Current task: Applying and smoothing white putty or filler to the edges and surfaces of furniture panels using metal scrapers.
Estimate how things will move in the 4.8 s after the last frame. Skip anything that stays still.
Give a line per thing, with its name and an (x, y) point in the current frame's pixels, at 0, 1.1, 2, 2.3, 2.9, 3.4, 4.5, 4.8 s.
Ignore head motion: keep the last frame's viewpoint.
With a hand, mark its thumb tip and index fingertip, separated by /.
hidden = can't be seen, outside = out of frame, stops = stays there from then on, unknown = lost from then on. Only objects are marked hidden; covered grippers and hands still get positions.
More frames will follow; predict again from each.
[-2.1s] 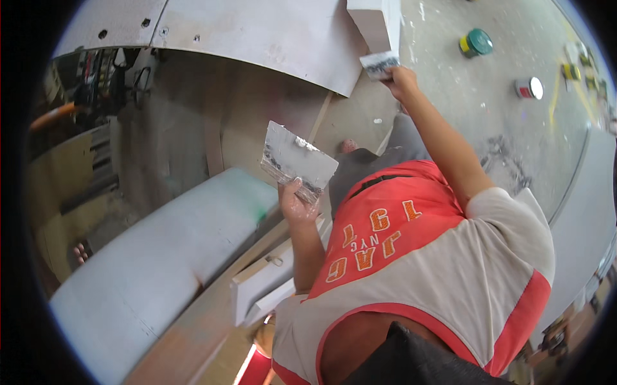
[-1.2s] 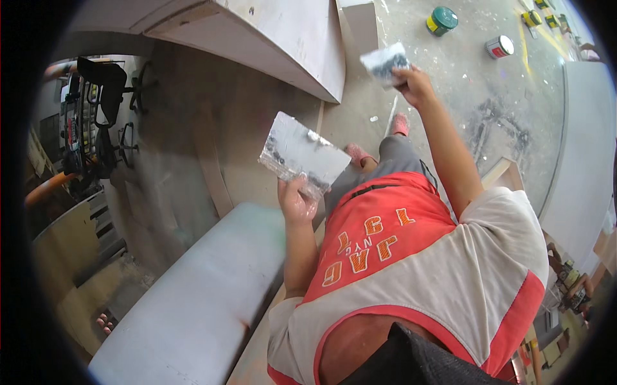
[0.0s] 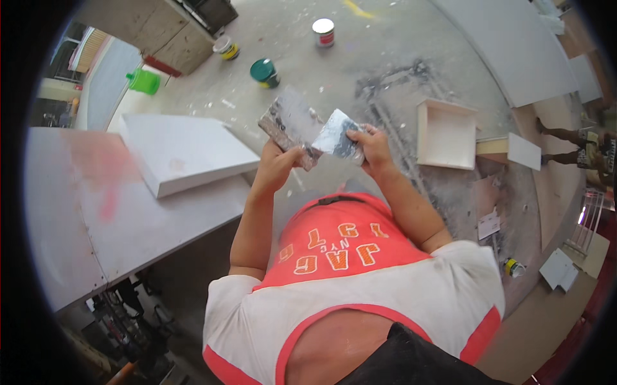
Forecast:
wide metal putty scraper: (293, 123) (375, 34) outside outside outside outside outside outside
small metal putty scraper: (340, 136) (416, 24) (423, 3) (441, 2) outside outside outside outside
left hand: (302, 147)/(307, 132) (362, 34)/(370, 29) outside outside outside outside outside outside
right hand: (352, 134)/(353, 127) (419, 24)/(419, 26) (434, 5)/(431, 6) (448, 3)/(445, 3) outside outside outside outside

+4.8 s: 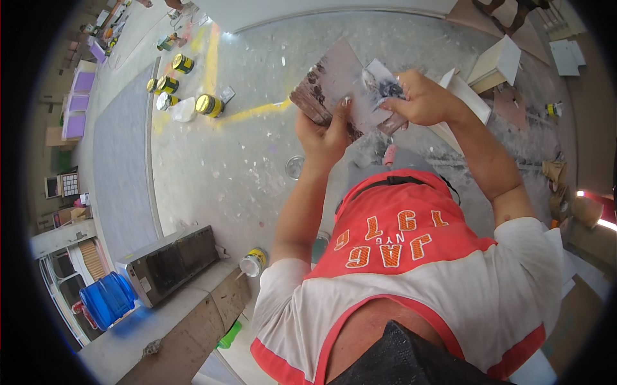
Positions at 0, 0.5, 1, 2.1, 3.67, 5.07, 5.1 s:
wide metal putty scraper: (333, 87) (299, 100) (301, 68) (205, 58) (118, 138) (100, 133) (101, 132)
small metal putty scraper: (385, 92) (346, 94) (339, 65) (255, 53) (135, 126) (108, 125) (109, 124)
left hand: (342, 100)/(326, 85) (313, 108)/(296, 95) (311, 72)/(297, 66) (209, 62)/(203, 61) (116, 142)/(118, 139) (98, 136)/(98, 135) (99, 135)/(99, 134)
right hand: (385, 102)/(382, 101) (351, 105)/(346, 86) (343, 67)/(338, 61) (248, 43)/(246, 47) (131, 124)/(134, 124) (106, 121)/(110, 119) (107, 120)/(110, 119)

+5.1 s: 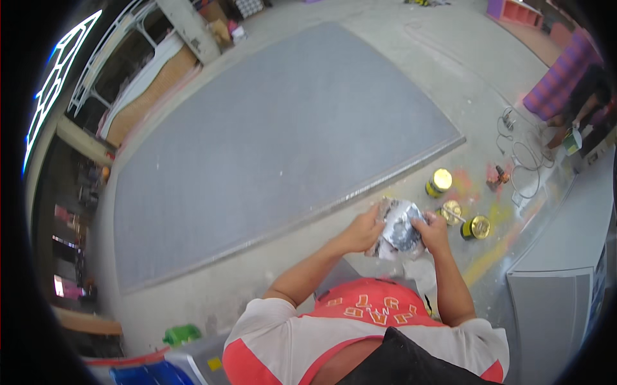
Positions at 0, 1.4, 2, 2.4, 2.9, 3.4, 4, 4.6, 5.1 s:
wide metal putty scraper: (387, 223) (367, 276) (361, 303) (381, 292) (364, 329) (325, 324) (338, 309) (329, 332) (337, 332)
small metal putty scraper: (405, 227) (361, 306) (323, 311) (340, 310) (304, 338) (315, 329) (325, 323) (319, 325) (327, 328)
left hand: (379, 220)/(379, 202) (369, 266)/(371, 268) (355, 295)/(377, 295) (386, 283)/(379, 299) (368, 323)/(376, 326) (308, 298)/(349, 336) (342, 298)/(366, 331) (317, 330)/(345, 358) (334, 338)/(358, 363)
right hand: (414, 221)/(415, 220) (363, 318)/(372, 316) (331, 314)/(340, 318) (337, 321)/(335, 330) (297, 336)/(301, 331) (313, 335)/(324, 338) (332, 333)/(340, 335) (325, 333)/(333, 338) (332, 336)/(340, 343)

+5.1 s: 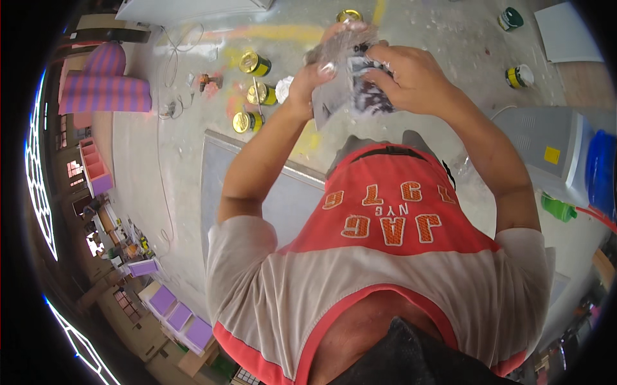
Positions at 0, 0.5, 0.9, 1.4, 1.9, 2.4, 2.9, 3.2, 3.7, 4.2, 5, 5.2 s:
wide metal putty scraper: (335, 75) (333, 83) (322, 68) (334, 65) (321, 48) (326, 29) (352, 30) (302, 42) (298, 61) (290, 68) (297, 64) (281, 56)
small metal putty scraper: (371, 89) (362, 97) (351, 88) (359, 88) (338, 90) (340, 84) (402, 69) (361, 68) (340, 107) (332, 134) (346, 119) (331, 136)
left hand: (330, 70)/(352, 20) (332, 90)/(354, 30) (312, 71)/(338, 16) (324, 65)/(355, 35) (320, 56)/(345, 15) (291, 34)/outside (338, 32)/(338, 3) (279, 37)/(312, 16) (305, 84)/(317, 36) (291, 97)/(307, 27) (320, 82)/(304, 40) (309, 74)/(288, 30)
right hand: (373, 74)/(372, 60) (363, 80)/(366, 70) (346, 72)/(345, 60) (358, 76)/(365, 68) (337, 78)/(340, 69) (339, 69)/(335, 55) (390, 44)/(385, 44) (362, 51)/(353, 38) (339, 93)/(338, 81) (327, 123)/(326, 110) (338, 93)/(329, 89) (321, 115)/(312, 109)

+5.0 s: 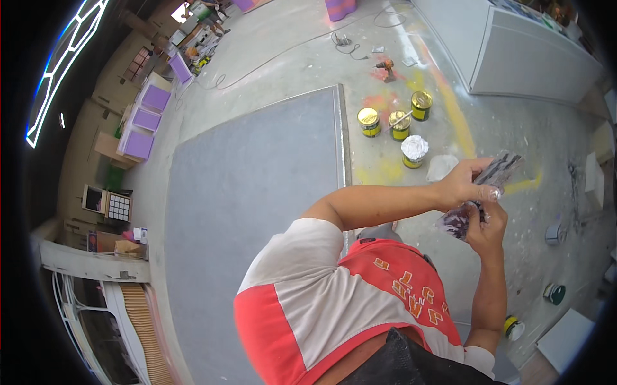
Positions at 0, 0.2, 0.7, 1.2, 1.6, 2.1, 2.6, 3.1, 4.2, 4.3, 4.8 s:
wide metal putty scraper: (496, 174) (498, 162) (481, 174) (466, 179) (471, 190) (466, 164) (474, 189) (506, 238) (577, 166) (573, 153) (565, 124)
small metal putty scraper: (460, 219) (449, 216) (487, 216) (480, 210) (447, 221) (469, 192) (447, 220) (464, 260) (559, 188) (561, 180) (567, 146)
left hand: (496, 198)/(507, 170) (500, 190)/(511, 156) (429, 135)/(498, 147) (468, 172)/(493, 154) (466, 198)/(494, 174) (460, 164)/(489, 137) (467, 211)/(496, 170) (489, 268)/(519, 233) (572, 167)/(576, 159) (571, 158)/(573, 149) (567, 133)/(563, 122)
right hand: (475, 205)/(476, 198) (460, 202)/(462, 194) (504, 197)/(504, 196) (491, 197)/(496, 187) (460, 210)/(464, 203) (479, 182)/(487, 179) (464, 207)/(467, 202) (481, 254)/(483, 245) (564, 178)/(565, 176) (563, 170)/(564, 165) (566, 134)/(565, 131)

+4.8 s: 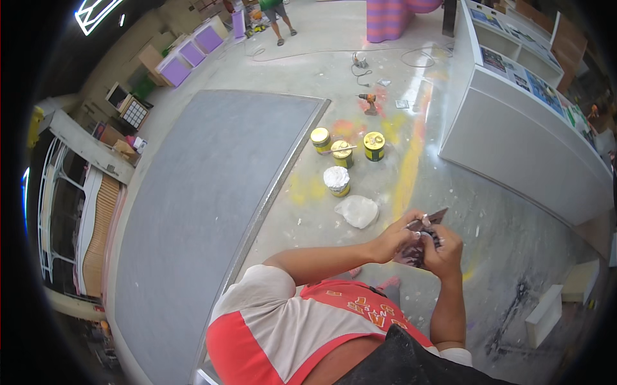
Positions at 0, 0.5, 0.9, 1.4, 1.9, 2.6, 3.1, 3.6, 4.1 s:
wide metal putty scraper: (427, 222) (409, 228) (341, 246) (303, 273) (343, 286) (341, 272) (342, 288) (351, 279) (331, 282)
small metal putty scraper: (415, 250) (407, 254) (347, 299) (319, 303) (352, 310) (349, 316) (341, 325) (352, 319) (393, 272)
left hand: (415, 233)/(427, 219) (400, 239)/(409, 222) (317, 244)/(317, 231) (274, 275)/(318, 252) (328, 293)/(357, 257) (313, 274)/(363, 235) (317, 309)/(362, 256) (363, 277)/(361, 249) (317, 280)/(326, 268)
right hand: (426, 236)/(429, 232) (414, 242)/(417, 238) (348, 285)/(347, 279) (317, 289)/(322, 283) (354, 301)/(357, 294) (342, 298)/(347, 290) (341, 308)/(346, 304) (357, 292)/(351, 293) (405, 263)/(406, 260)

